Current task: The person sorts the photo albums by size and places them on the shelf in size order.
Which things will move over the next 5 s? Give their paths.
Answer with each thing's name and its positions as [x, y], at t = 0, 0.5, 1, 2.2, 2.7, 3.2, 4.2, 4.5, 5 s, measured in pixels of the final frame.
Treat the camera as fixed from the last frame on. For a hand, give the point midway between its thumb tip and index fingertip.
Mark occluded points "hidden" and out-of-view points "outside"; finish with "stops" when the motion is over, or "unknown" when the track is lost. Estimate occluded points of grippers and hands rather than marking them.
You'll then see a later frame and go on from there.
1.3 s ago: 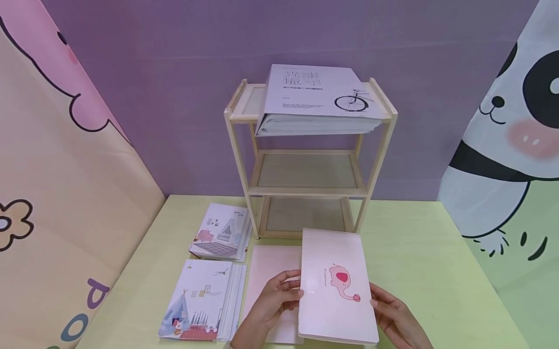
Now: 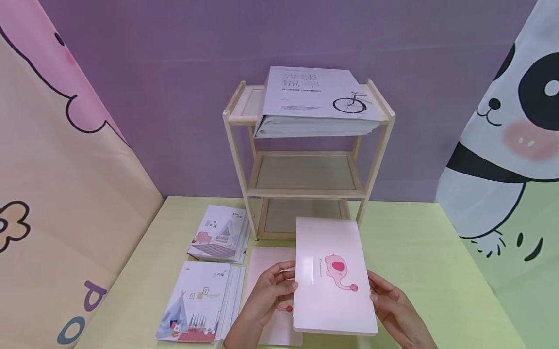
pink elephant photo album: [333, 274] [332, 269] [333, 266] [333, 248] [332, 240] [333, 228] [328, 214] [329, 208] [329, 198]
left hand: [290, 271] [289, 266] [289, 264] [287, 247] [287, 241] [289, 230] [286, 216] [287, 211] [288, 202]
right hand: [356, 279] [357, 275] [358, 272] [359, 253] [358, 246] [359, 234] [351, 218] [353, 213] [353, 202]

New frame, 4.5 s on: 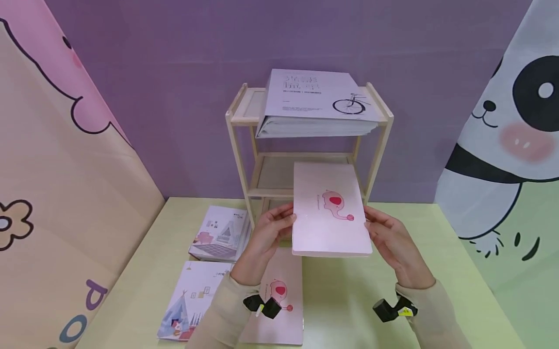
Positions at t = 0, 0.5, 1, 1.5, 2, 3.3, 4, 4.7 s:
pink elephant photo album: [329, 207] [329, 198] [329, 189] [326, 182] [324, 177] [322, 170] [324, 171] [325, 173]
left hand: [287, 210] [288, 202] [288, 193] [287, 187] [285, 181] [286, 171] [290, 170] [291, 173]
right hand: [353, 213] [352, 202] [352, 194] [349, 186] [348, 182] [343, 174] [346, 178] [345, 181]

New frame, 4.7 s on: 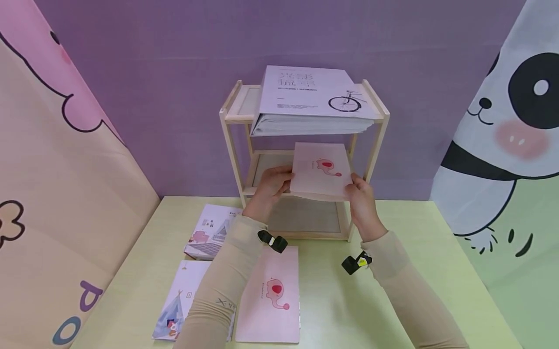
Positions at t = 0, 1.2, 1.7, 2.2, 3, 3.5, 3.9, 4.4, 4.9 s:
left hand: [287, 171] [290, 180] [290, 180] [289, 179] [289, 180] [289, 179] [291, 181] [275, 192] [267, 208]
right hand: [341, 179] [341, 177] [341, 179] [340, 178] [335, 182] [335, 184] [338, 192] [343, 208] [339, 226]

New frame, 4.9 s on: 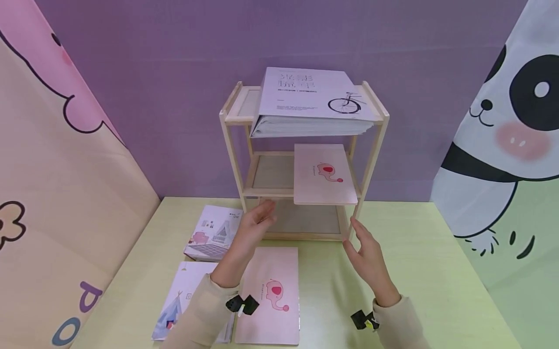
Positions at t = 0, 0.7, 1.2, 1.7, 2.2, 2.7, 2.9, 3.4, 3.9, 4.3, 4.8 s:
left hand: [267, 209] [258, 231] [251, 247] [246, 261] [243, 269] [240, 271] [241, 272] [238, 276] stops
right hand: [339, 227] [319, 253] [315, 261] [305, 269] [297, 279] [294, 283] [292, 285] [288, 289] [291, 291] stops

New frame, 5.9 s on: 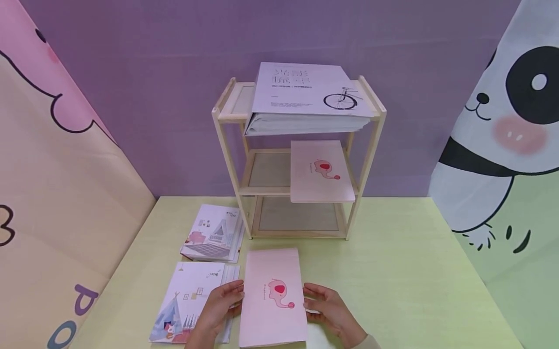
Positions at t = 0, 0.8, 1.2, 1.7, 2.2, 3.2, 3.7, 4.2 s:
pink elephant photo album: [273, 295] [278, 290] [281, 287] [284, 284] [288, 281] [291, 278] stops
left hand: [238, 284] [244, 280] [247, 279] [248, 275] [250, 272] [250, 267] stops
right hand: [295, 290] [298, 285] [301, 280] [305, 278] [311, 278] [318, 278] stops

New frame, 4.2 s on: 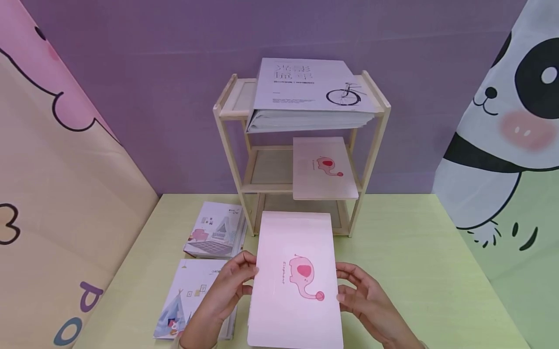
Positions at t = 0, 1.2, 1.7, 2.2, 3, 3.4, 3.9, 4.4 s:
pink elephant photo album: [296, 275] [297, 248] [296, 227] [294, 212] [292, 191] [290, 182] [289, 176] [283, 172]
left hand: [252, 264] [253, 239] [252, 221] [252, 207] [252, 190] [252, 181] [253, 176] [248, 172]
right hand: [324, 277] [327, 248] [325, 229] [321, 215] [317, 193] [314, 184] [312, 179] [303, 177]

